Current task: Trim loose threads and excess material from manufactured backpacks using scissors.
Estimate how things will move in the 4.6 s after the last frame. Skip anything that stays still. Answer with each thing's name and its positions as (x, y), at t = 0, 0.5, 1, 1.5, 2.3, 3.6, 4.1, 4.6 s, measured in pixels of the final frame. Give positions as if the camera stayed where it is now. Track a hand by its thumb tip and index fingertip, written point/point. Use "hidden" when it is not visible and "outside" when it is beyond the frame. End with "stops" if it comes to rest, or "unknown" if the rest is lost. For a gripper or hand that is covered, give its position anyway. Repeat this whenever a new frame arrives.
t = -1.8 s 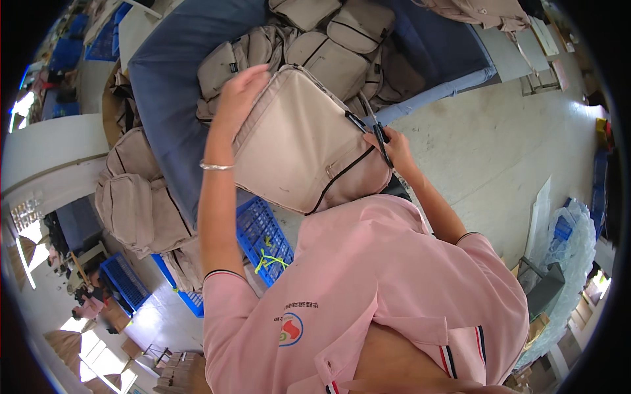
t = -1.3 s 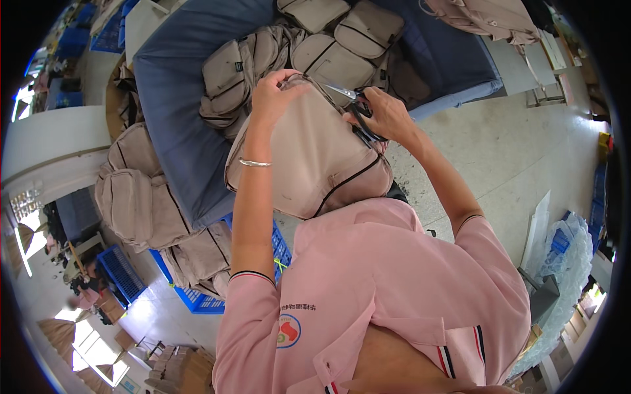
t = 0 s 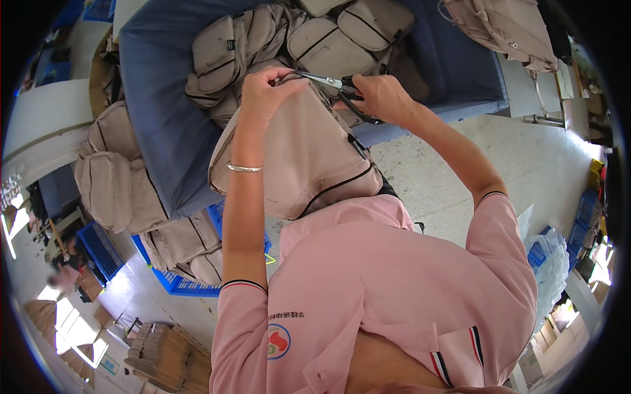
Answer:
beige inside-out backpack: (299, 150) (298, 152) (295, 152) (292, 152) (297, 150) (303, 149) (301, 150) (276, 154)
black-handled scissors: (342, 86) (340, 83) (338, 77) (335, 66) (341, 59) (353, 86) (387, 148) (418, 153)
left hand: (301, 85)/(297, 76) (303, 88)/(297, 76) (294, 89)/(290, 76) (287, 84)/(290, 79) (296, 86)/(301, 76) (309, 79)/(309, 77) (301, 80)/(301, 79) (253, 252)/(251, 249)
right hand: (343, 103)/(367, 90) (341, 109)/(364, 84) (343, 100)/(364, 75) (351, 86)/(359, 60) (337, 80)/(357, 72) (345, 104)/(370, 101) (378, 150)/(381, 166) (397, 166)/(405, 161)

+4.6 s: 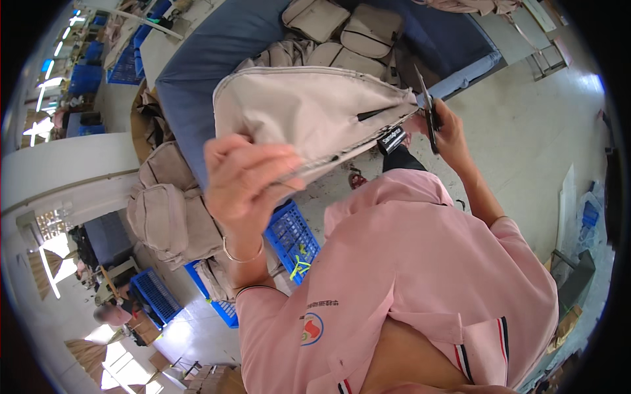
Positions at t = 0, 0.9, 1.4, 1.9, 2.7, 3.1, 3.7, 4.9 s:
beige inside-out backpack: (308, 116) (344, 139) (309, 95) (346, 103) (347, 116) (350, 114) (347, 117) (353, 118)
black-handled scissors: (429, 105) (442, 114) (457, 104) (436, 134) (390, 101) (370, 76) (368, 72) (374, 85)
left hand: (297, 169)/(293, 155) (329, 193)/(334, 192) (270, 125)/(263, 113) (322, 82)/(325, 69) (328, 90)/(330, 85) (331, 83)/(335, 80) (323, 81)/(329, 78) (334, 109)/(335, 99)
right hand: (416, 122)/(422, 117) (427, 122)/(428, 122) (438, 121)/(440, 116) (426, 144)/(436, 143) (378, 123)/(396, 112) (358, 95)/(364, 88) (354, 91)/(358, 85) (359, 114)/(363, 99)

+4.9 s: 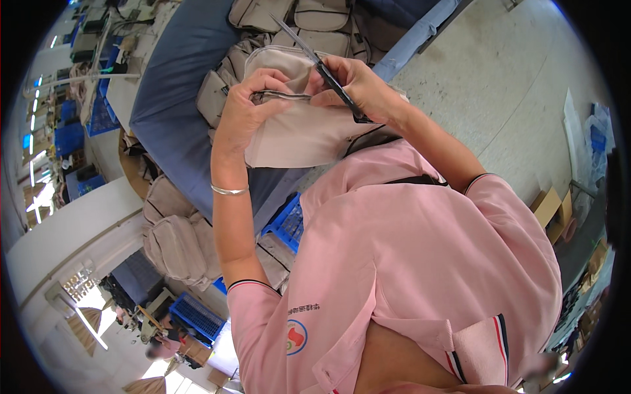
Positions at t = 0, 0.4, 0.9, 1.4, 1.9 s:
black-handled scissors: (322, 68) (315, 89) (347, 90) (341, 99) (339, 102)
right hand: (315, 104)/(316, 86) (314, 117)/(314, 101) (346, 111)/(358, 87) (342, 126)/(362, 93) (342, 124)/(364, 100)

